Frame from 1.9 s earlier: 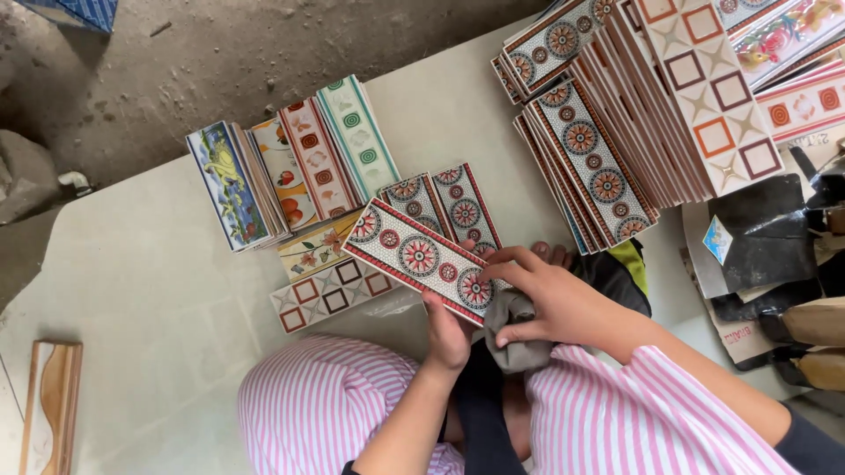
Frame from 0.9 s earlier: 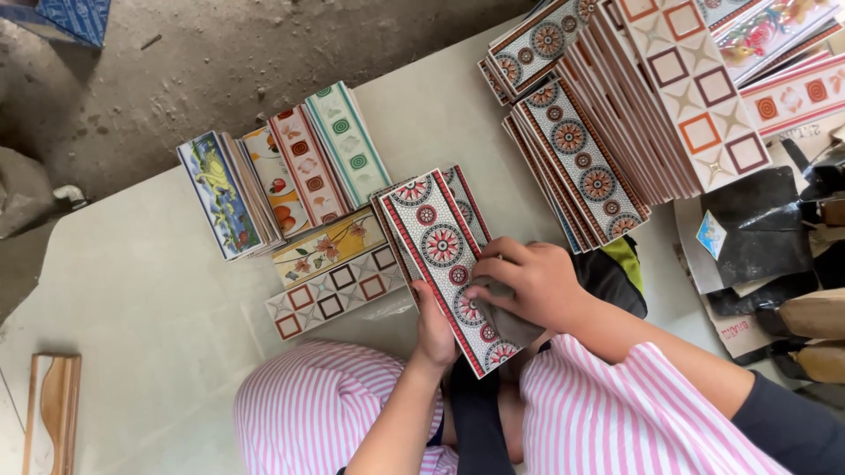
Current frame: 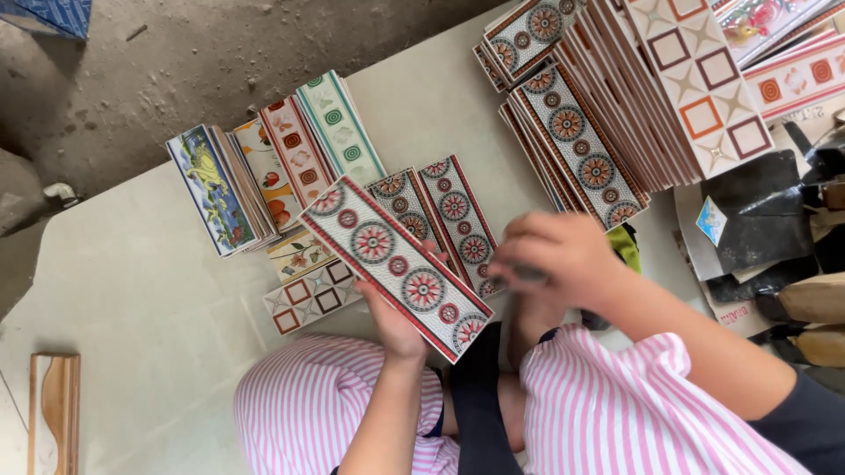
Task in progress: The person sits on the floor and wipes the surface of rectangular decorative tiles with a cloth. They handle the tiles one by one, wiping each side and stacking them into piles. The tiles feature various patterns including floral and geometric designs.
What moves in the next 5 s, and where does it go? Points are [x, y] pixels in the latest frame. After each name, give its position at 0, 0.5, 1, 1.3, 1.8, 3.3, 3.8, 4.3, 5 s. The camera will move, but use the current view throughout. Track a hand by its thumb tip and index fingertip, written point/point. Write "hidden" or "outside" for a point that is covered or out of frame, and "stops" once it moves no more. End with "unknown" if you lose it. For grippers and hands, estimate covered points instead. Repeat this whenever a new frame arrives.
red medallion patterned tile: [397, 267] [433, 278] [439, 282] [468, 295] [441, 281] [434, 278] [464, 288] [471, 291] [475, 290]
grey wiping cloth: [526, 272] [473, 289] [464, 275] [462, 217] [447, 300] [458, 339] [459, 264] [465, 262] [466, 261]
left hand: [358, 284]/[406, 240] [411, 282]/[469, 265] [425, 272]/[456, 237] [422, 287]/[482, 277] [398, 271]/[460, 264] [383, 254]/[460, 255] [416, 274]/[483, 272] [436, 285]/[497, 298] [445, 275]/[501, 289]
right hand: [494, 274]/[496, 258] [462, 368]/[456, 344] [461, 366]/[438, 323] [453, 264]/[442, 232] [461, 354]/[428, 329] [470, 370]/[428, 312] [458, 309]/[451, 239] [461, 297]/[461, 221] [474, 299]/[461, 228]

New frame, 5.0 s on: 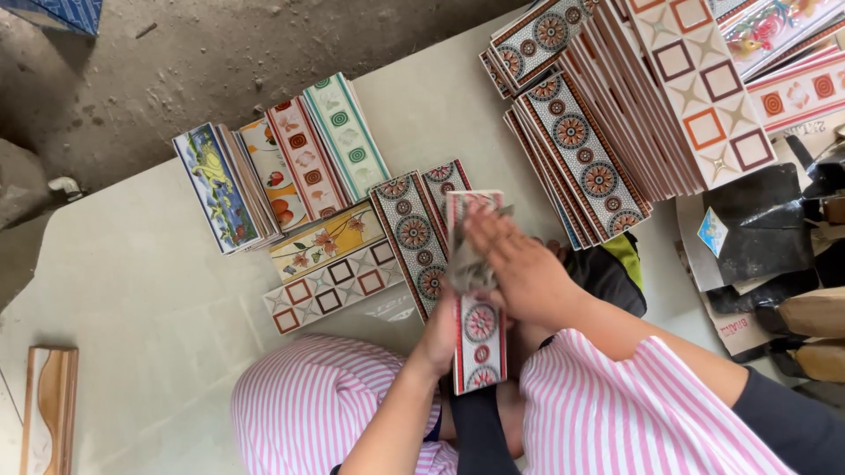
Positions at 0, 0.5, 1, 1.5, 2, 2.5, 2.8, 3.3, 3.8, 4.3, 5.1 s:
red medallion patterned tile: [478, 290] [443, 272] [401, 261] [464, 271] [485, 295] [455, 271] [473, 249] [484, 229] [469, 235] stops
grey wiping cloth: [470, 261] [463, 338] [468, 316] [479, 277] [549, 204] [510, 284] [532, 265] [530, 249] [510, 252] [516, 243] [498, 262]
left hand: [449, 274]/[504, 289] [410, 255]/[476, 256] [357, 268]/[430, 238] [430, 267]/[464, 257] [455, 277]/[506, 290] [418, 270]/[472, 246] [429, 267]/[427, 231] [427, 263]/[430, 235] [438, 266]/[445, 243] [449, 267]/[457, 248] [462, 270]/[470, 255]
right hand: [477, 299]/[466, 227] [475, 370]/[433, 317] [467, 345]/[443, 286] [467, 303]/[476, 225] [525, 210]/[552, 173] [495, 319]/[489, 265] [503, 299]/[508, 248] [512, 270]/[519, 238] [501, 269]/[500, 229] [504, 263]/[511, 220] [489, 282]/[490, 235]

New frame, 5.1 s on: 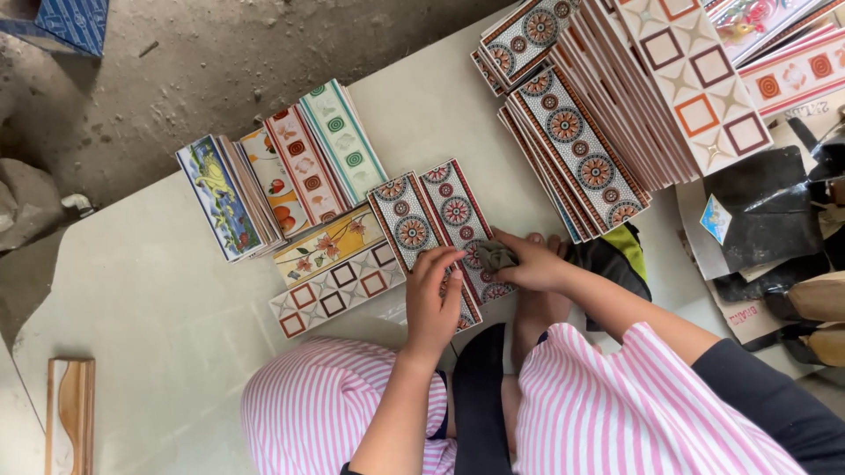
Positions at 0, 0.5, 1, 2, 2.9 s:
grey wiping cloth: [495, 257] [565, 198] [556, 220] [571, 218] [499, 314]
orange medallion patterned tile: [580, 148] [580, 148] [580, 148] [575, 158] [437, 251]
left hand: [456, 267]/[465, 251] [457, 269]/[468, 253] [481, 279]/[486, 261] [510, 292]/[523, 270] [433, 267]/[443, 238]
right hand: [487, 278]/[487, 232] [564, 220]/[577, 180] [551, 243]/[567, 207] [564, 236]/[585, 204] [485, 330]/[500, 284]

